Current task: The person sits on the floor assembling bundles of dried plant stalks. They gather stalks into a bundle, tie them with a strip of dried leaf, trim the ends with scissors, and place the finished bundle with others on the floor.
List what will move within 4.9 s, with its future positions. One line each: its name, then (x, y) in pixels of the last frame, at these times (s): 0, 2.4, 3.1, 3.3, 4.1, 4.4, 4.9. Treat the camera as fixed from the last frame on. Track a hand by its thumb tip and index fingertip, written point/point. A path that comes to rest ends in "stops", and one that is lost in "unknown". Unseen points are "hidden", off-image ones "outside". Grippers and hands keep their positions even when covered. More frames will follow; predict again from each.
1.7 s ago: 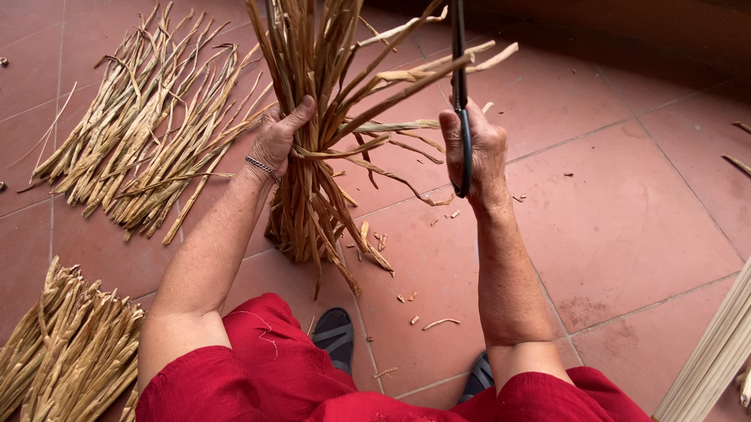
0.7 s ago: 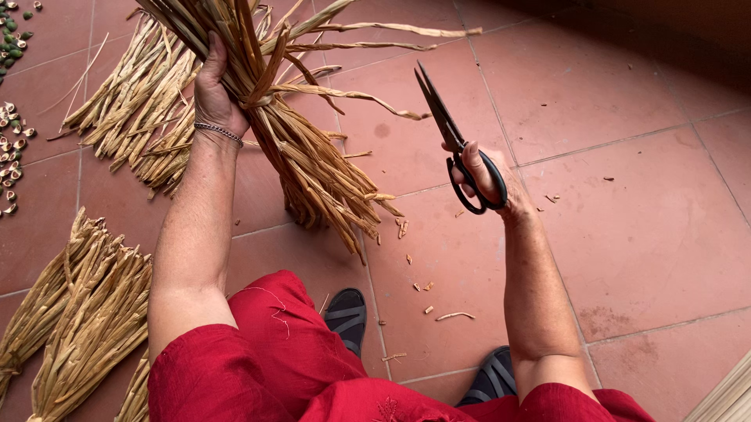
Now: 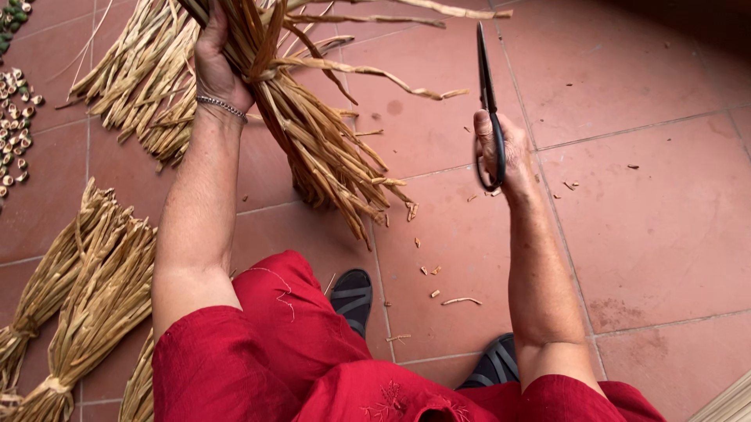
large black-handled scissors: (489, 115) (440, 102) (373, 120) (370, 119) (391, 115) (434, 119) (486, 73)
tied bundle of golden dried stalks: (282, 100) hidden (122, 333) (119, 353) stops
right hand: (475, 114)/(475, 131) (424, 81)/(423, 88) (363, 118)/(383, 122) (360, 121)/(381, 124) (387, 131)/(398, 115) (445, 141)/(441, 103) (497, 86)/(491, 62)

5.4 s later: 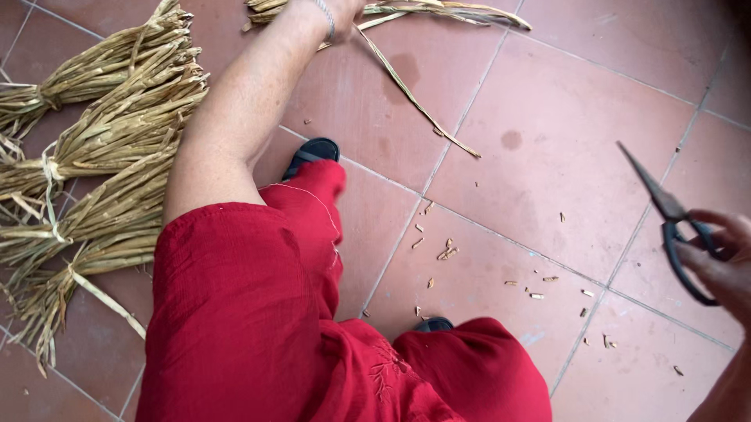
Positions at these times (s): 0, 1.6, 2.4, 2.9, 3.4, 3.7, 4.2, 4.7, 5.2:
large black-handled scissors: (674, 217) (425, 47) outside outside outside outside outside (350, 104) (349, 122)
bunch of pale greenish dried stalks: (370, 12) (389, 18) (397, 20) (390, 39) (391, 30) (385, 17) (389, 21) (390, 38) (391, 53)
left hand: (343, 38)/(347, 30) (379, 35)/outside (360, 54)/(367, 3) (359, 59)/(368, 27) (355, 62)/(360, 21) (358, 67)/(354, 40) (367, 103)/(351, 35) (342, 66)/(326, 20) (373, 65)/(371, 62)
right hand: (664, 248)/(683, 220) (482, 101)/(480, 83) outside outside outside outside outside (387, 152)/(368, 140) (381, 164)/(363, 149)

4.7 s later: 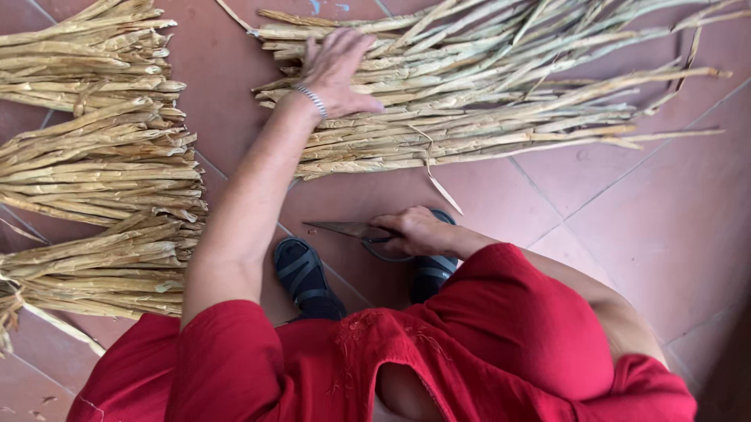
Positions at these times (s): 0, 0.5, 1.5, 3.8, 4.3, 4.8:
large black-handled scissors: (366, 232) (360, 220) (357, 212) stops
bunch of pale greenish dried stalks: (440, 94) (434, 111) (443, 105) hidden hidden outside
left hand: (370, 110)/(368, 35) (408, 119)/(407, 119) (454, 87)/(437, 0) unknown
right hand: (389, 249)/(373, 221) (379, 234)/(365, 213) (513, 184)/(501, 187) unknown

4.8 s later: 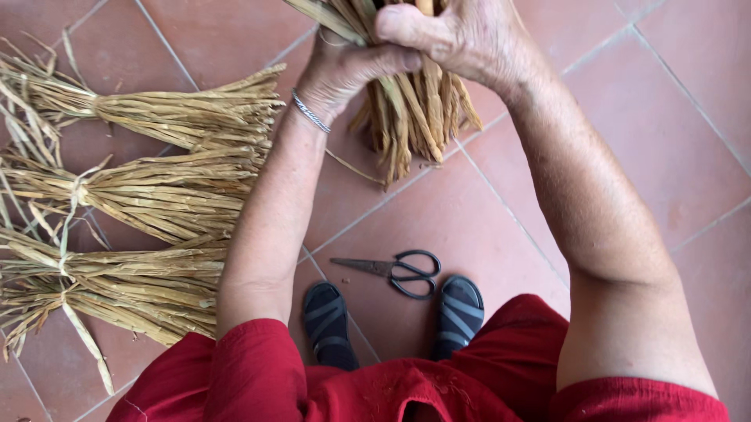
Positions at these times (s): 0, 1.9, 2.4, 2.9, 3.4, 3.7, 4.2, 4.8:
bunch of pale greenish dried stalks: (408, 70) (351, 50) (379, 68) (377, 41) (416, 43) (416, 39) (413, 34) (450, 15)
left hand: (415, 67)/(406, 23) outside (414, 47)/(413, 28) (408, 18)/outside (434, 31)/(428, 4) (460, 36)/outside outside outside
right hand: (379, 22)/outside outside (415, 34)/(411, 28) (452, 23)/(437, 17) (434, 24)/(427, 11) (450, 13)/outside outside outside

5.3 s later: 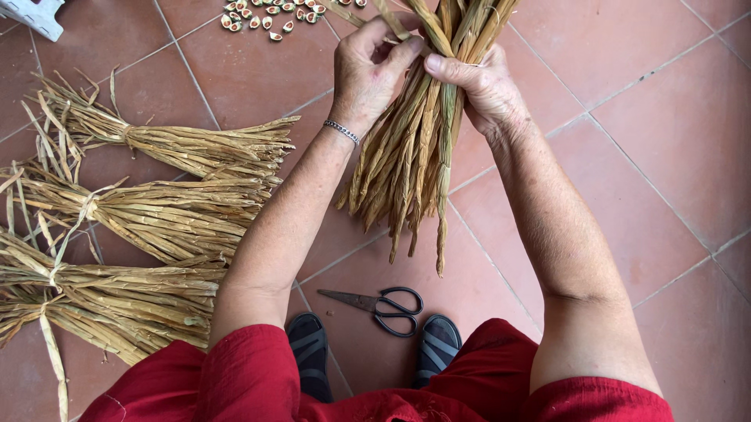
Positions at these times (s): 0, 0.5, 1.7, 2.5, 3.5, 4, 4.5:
bunch of pale greenish dried stalks: (434, 94) (444, 98) (441, 100) (433, 112) (421, 98) (311, 163) (243, 203)
left hand: (417, 40)/(418, 25) (386, 35)/(371, 14) (394, 76)/(389, 72) (409, 94)/(400, 93) (444, 133)/(412, 42) unknown
right hand: (432, 63)/(431, 32) (431, 53)/(433, 42) (424, 63)/(424, 46) (429, 53)/(417, 38) (425, 32)/(415, 16) unknown

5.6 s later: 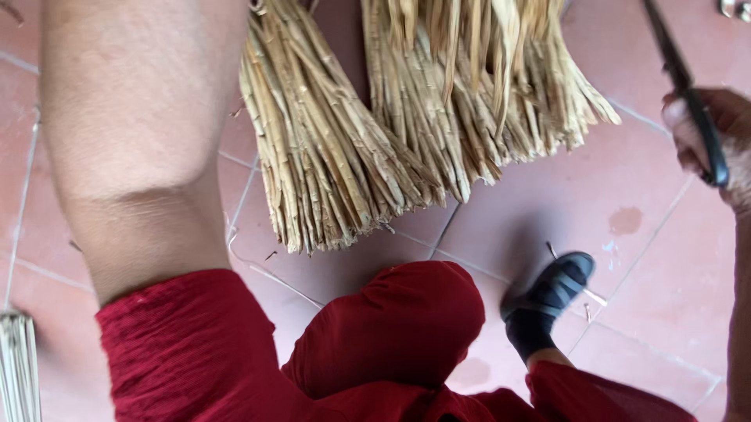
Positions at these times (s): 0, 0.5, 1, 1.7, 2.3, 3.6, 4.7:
large black-handled scissors: (685, 91) outside outside (103, 261) (162, 327) (133, 377) (131, 406)
bunch of pale greenish dried stalks: (475, 29) (293, 181) (40, 393) outside outside outside outside
left hand: (220, 54)/(198, 23) (149, 65)/(114, 36) outside outside outside outside outside
right hand: (662, 110)/(668, 109) outside outside (128, 274)/(90, 234) (182, 309)/(170, 288) (140, 350)/(142, 326) (143, 373)/(159, 342)

